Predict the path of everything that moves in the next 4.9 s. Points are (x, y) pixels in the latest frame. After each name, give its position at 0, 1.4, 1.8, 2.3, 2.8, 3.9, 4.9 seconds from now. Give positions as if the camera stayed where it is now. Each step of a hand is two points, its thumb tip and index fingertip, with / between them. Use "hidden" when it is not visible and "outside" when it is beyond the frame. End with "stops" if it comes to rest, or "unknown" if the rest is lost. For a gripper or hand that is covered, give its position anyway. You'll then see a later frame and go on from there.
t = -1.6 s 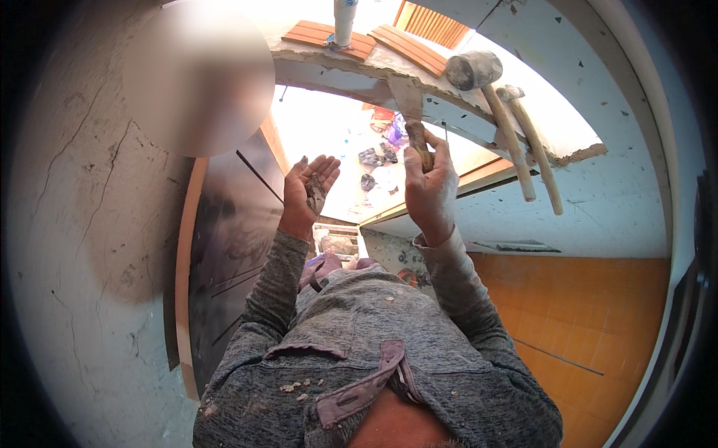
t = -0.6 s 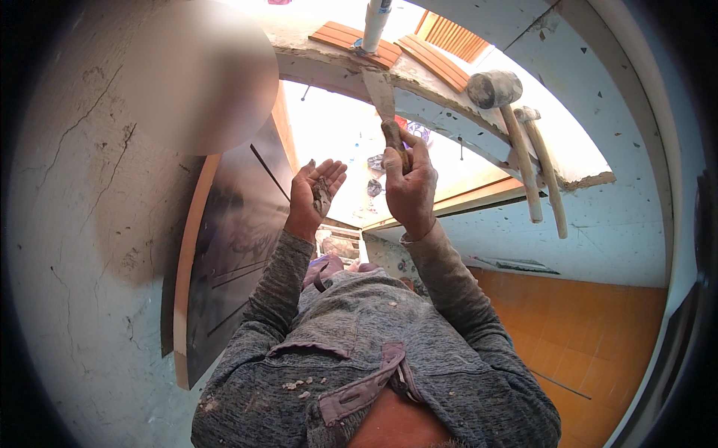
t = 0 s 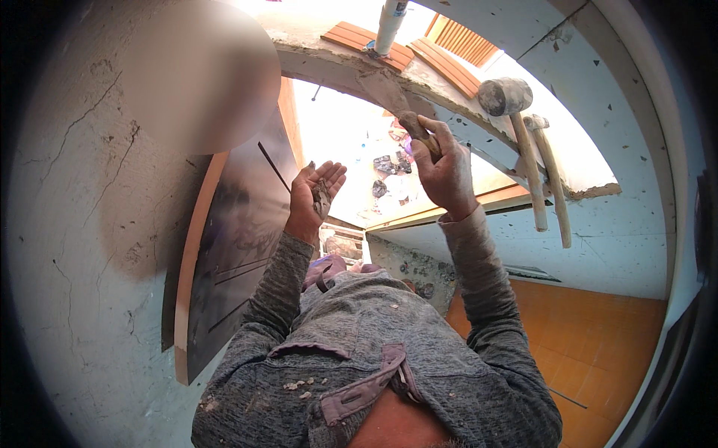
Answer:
putty knife with wooden handle: (406, 116) (416, 91) (447, 107) (489, 129) (414, 91) (406, 85) (389, 198)
lump of grey mortar: (321, 198) (319, 203) (323, 203) (319, 210) (315, 215) (304, 211) (328, 182)
left hand: (311, 164)/(331, 164) (305, 170)/(327, 169) (311, 170)/(332, 169) (306, 177)/(327, 177) (302, 183)/(324, 180) (290, 182)/(312, 176) (295, 147)/(338, 133)
right hand: (415, 145)/(420, 122) (437, 102)/(428, 87) (468, 122)/(460, 106) (507, 147)/(500, 128) (434, 108)/(429, 89) (427, 97)/(423, 81) (417, 202)/(400, 205)

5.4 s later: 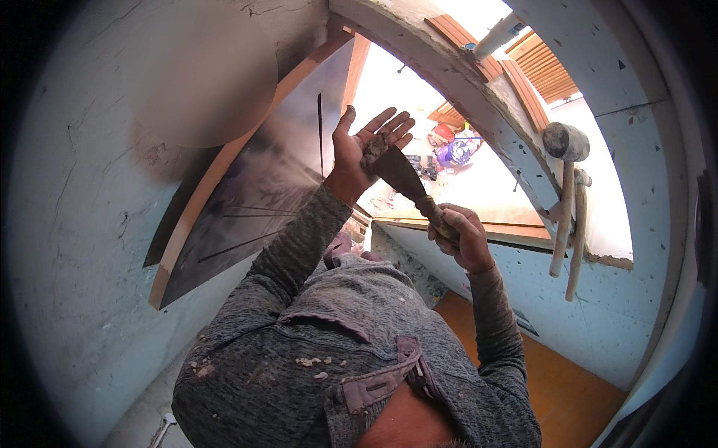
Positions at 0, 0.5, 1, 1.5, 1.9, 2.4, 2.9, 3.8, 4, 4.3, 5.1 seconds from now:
putty knife with wooden handle: (421, 199) (447, 137) (434, 49) (443, 59) (431, 47) (438, 49) (453, 58) (488, 83) (507, 102) (530, 135) (573, 197)
lump of grey mortar: (375, 151) (357, 152) (332, 163) (328, 168) (324, 168) (321, 172) (319, 176) (326, 175) (334, 175) (338, 176) (348, 175)
left hand: (349, 108)/(396, 112) (330, 116)/(372, 113) (308, 128)/(346, 123) (304, 131)/(343, 128) (300, 132)/(339, 130) (298, 137)/(337, 135) (296, 141)/(334, 139) (306, 139)/(344, 141) (315, 137)/(354, 142) (323, 137)/(361, 143) (340, 134)/(374, 144)
right hand: (449, 212)/(428, 217) (472, 155)/(449, 152) (448, 65)/(453, 52) (454, 77)/(458, 60) (445, 65)/(450, 50) (452, 64)/(455, 49) (464, 68)/(467, 56) (503, 98)/(505, 82) (523, 118)/(523, 103) (545, 149)/(547, 131) (581, 216)/(583, 198)

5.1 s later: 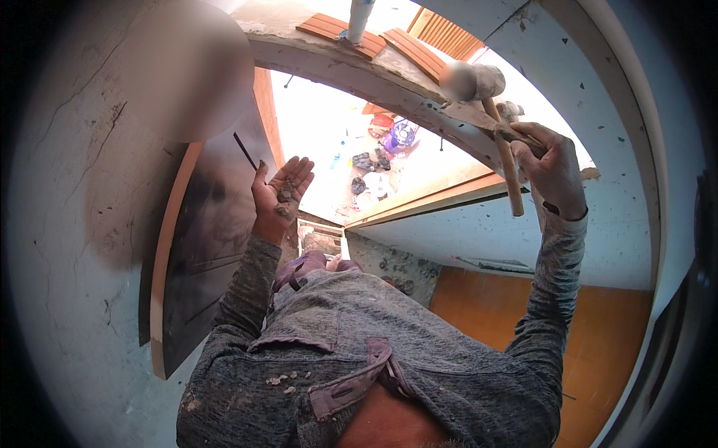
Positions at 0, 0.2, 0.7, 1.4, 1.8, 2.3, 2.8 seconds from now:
putty knife with wooden handle: (500, 131) (523, 141) (552, 180) (430, 267) (428, 282) (479, 264) (539, 257)
lump of grey mortar: (284, 197) (289, 193) (302, 179) (362, 144) (368, 134) (365, 126) hidden
left hand: (263, 163)/(298, 160) (270, 155)/(305, 155) (292, 139)/(324, 145) (367, 110)/(383, 111) (374, 103)/(378, 99) (367, 92)/(389, 89) (368, 91)/(388, 76)
right hand: (516, 145)/(513, 127) (536, 154)/(531, 138) (557, 203)/(557, 186) (430, 277)/(429, 276) (426, 288)/(424, 291) (476, 272)/(472, 268) (531, 262)/(529, 252)

